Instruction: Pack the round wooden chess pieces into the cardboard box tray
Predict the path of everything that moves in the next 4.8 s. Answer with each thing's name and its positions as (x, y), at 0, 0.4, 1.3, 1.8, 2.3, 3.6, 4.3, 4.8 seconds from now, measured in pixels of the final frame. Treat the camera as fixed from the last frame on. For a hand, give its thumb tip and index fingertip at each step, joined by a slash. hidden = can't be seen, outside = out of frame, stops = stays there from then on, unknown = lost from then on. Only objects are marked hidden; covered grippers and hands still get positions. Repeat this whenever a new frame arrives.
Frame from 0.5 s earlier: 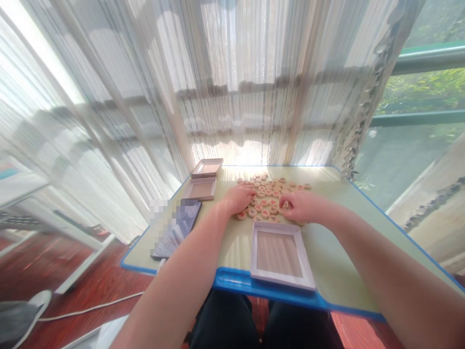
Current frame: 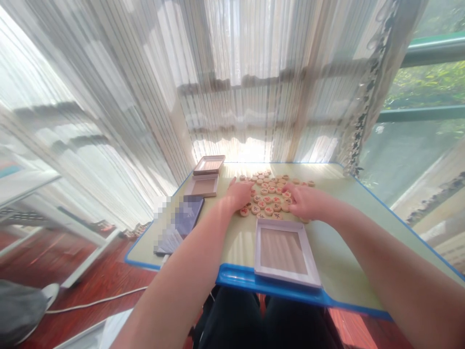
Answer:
left hand: (247, 193)/(256, 187) (246, 191)/(252, 190) (243, 190)/(252, 183) (246, 192)/(255, 186) (250, 188)/(260, 179) (256, 190)/(263, 188) (250, 188)/(257, 180) (260, 183)/(257, 183)
right hand: (290, 205)/(284, 193) (287, 205)/(282, 196) (286, 207)/(286, 206) (276, 195)/(275, 192) (277, 195)/(275, 195) (277, 195)/(276, 198) (275, 193)/(273, 183) (272, 194)/(272, 188)

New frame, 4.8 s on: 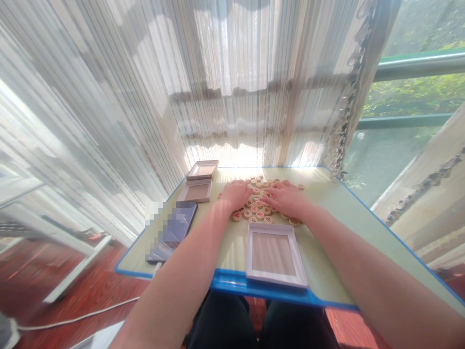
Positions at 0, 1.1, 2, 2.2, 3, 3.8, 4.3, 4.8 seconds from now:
left hand: (251, 188)/(249, 187) (251, 193)/(250, 197) (253, 190)/(249, 195) (253, 190)/(249, 194) (246, 188)/(250, 187) (238, 192)/(242, 186) unknown
right hand: (263, 198)/(263, 193) (264, 196)/(265, 195) (265, 196)/(269, 200) (265, 195)/(268, 194) (266, 194)/(269, 187) (266, 195)/(268, 184) (267, 194)/(269, 194) (302, 192)/(298, 192)

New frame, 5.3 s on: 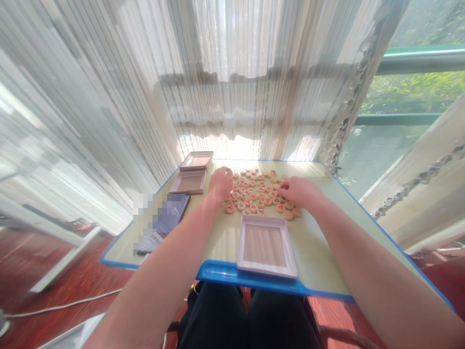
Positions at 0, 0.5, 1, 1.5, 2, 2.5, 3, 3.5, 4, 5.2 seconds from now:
left hand: (230, 171)/(232, 174) (219, 169)/(226, 169) (234, 175)/(238, 178) (227, 174)/(229, 181) (231, 175)/(234, 181) (230, 174)/(233, 179) (217, 169)/(223, 172) (246, 216)/(242, 214) (235, 203)/(228, 211) (228, 208)/(226, 212)
right hand: (280, 190)/(282, 195) (279, 190)/(279, 190) (281, 190)/(275, 191) (280, 187)/(276, 186) (274, 187)/(276, 184) (279, 186)/(273, 183) (280, 191)/(279, 191) (276, 194)/(280, 196) (259, 210)/(254, 205) (252, 226)/(241, 221)

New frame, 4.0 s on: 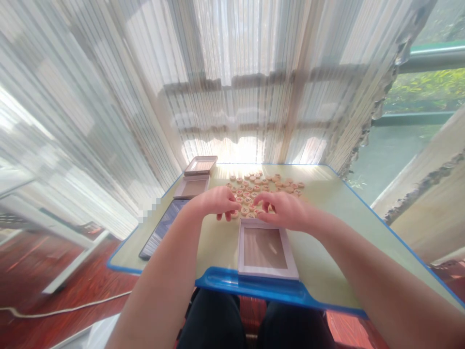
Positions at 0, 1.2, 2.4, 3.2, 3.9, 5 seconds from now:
round wooden chess piece with red character: hidden (252, 223) (251, 237) (245, 232) (245, 235) (241, 230)
left hand: (239, 208)/(232, 215) (231, 212)/(230, 216) (233, 218)/(232, 219) (229, 213)/(225, 220) (234, 219)/(228, 225) (235, 217)/(229, 225)
right hand: (263, 214)/(258, 210) (256, 231)/(245, 226) (252, 238)/(256, 245) (248, 236)/(244, 240) (247, 236)/(245, 229) (243, 230)/(243, 227)

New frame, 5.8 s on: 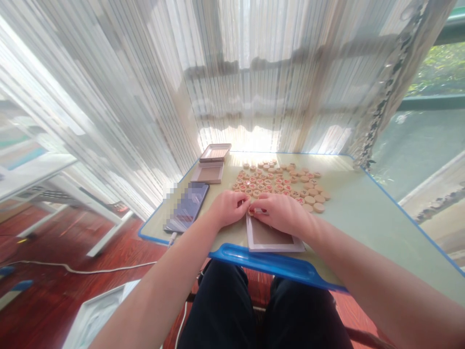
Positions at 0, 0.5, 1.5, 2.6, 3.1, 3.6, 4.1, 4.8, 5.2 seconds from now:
round wooden chess piece with red character: hidden hidden hidden hidden hidden hidden (286, 175) (270, 177) (267, 182)
left hand: (249, 203)/(244, 210) (251, 171)/(254, 172) (271, 174)/(273, 174) (263, 168)/(272, 166) (260, 168)/(264, 166) (277, 177)/(272, 178) (284, 178)/(282, 179) (275, 182)/(271, 178) (270, 183)/(266, 182)
right hand: (254, 211)/(251, 211) (277, 183)/(269, 176) (297, 170)/(301, 164) (289, 171)/(295, 175) (291, 170)/(295, 177) (289, 171)/(294, 177) (300, 175)/(292, 177) (272, 180)/(268, 176) (267, 188)/(264, 178)

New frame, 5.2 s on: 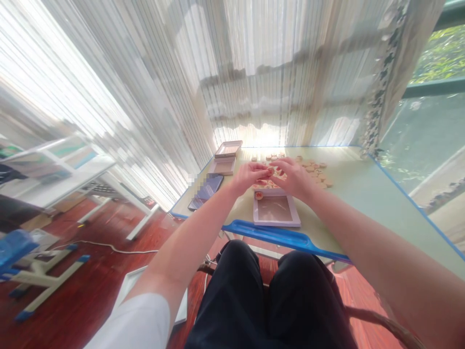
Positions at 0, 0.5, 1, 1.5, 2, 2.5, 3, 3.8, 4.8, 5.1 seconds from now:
round wooden chess piece with red character: (272, 171) (275, 171) (267, 202) (264, 205) (261, 203) (262, 203) stops
left hand: (273, 171)/(271, 171) (256, 173)/(250, 180) (256, 179)/(252, 185) (258, 192)/(257, 192) (256, 193)/(258, 193) (257, 193)/(255, 196) (257, 193)/(255, 196) (256, 173)/(253, 180) (261, 169)/(260, 171) (263, 171)/(261, 171)
right hand: (272, 176)/(269, 167) (276, 174)/(273, 169) (270, 202)/(267, 202) (267, 204)/(266, 207) (263, 202)/(263, 204) (268, 195)/(265, 199) (265, 201)/(265, 203) (276, 189)/(271, 188) (277, 186)/(273, 188) (277, 185)/(273, 187)

